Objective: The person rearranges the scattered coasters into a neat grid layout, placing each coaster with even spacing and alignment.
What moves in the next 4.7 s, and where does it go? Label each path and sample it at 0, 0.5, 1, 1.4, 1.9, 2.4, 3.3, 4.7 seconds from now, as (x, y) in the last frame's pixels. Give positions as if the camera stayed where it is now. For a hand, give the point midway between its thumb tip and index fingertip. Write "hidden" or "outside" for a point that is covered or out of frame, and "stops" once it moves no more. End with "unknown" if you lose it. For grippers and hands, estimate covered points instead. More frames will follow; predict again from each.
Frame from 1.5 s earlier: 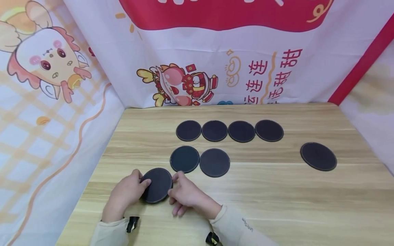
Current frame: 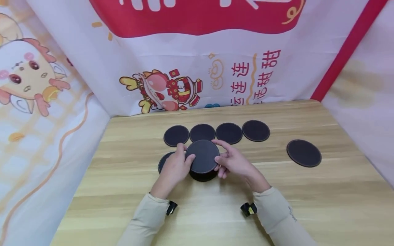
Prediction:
round black coaster: (203, 156) (207, 157) (220, 154) (232, 156) (235, 162) stops
round black coaster: (304, 153) (304, 153) (304, 153) (304, 153) (304, 153) (304, 153) (303, 153) (271, 158)
left hand: (187, 152) (194, 151) (208, 147) (219, 151) (218, 157) (218, 157) (257, 153) (244, 155)
right hand: (210, 150) (216, 149) (227, 147) (237, 148) (240, 155) (241, 155) (312, 146) (279, 151)

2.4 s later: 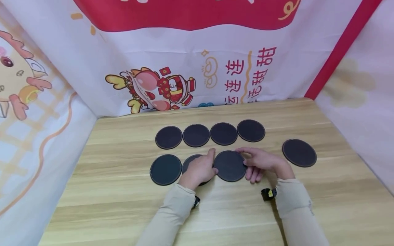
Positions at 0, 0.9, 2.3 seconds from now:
round black coaster: (299, 152) (299, 153) (267, 159)
left hand: (213, 159) (253, 155) (240, 157)
right hand: (236, 156) (308, 146) (275, 151)

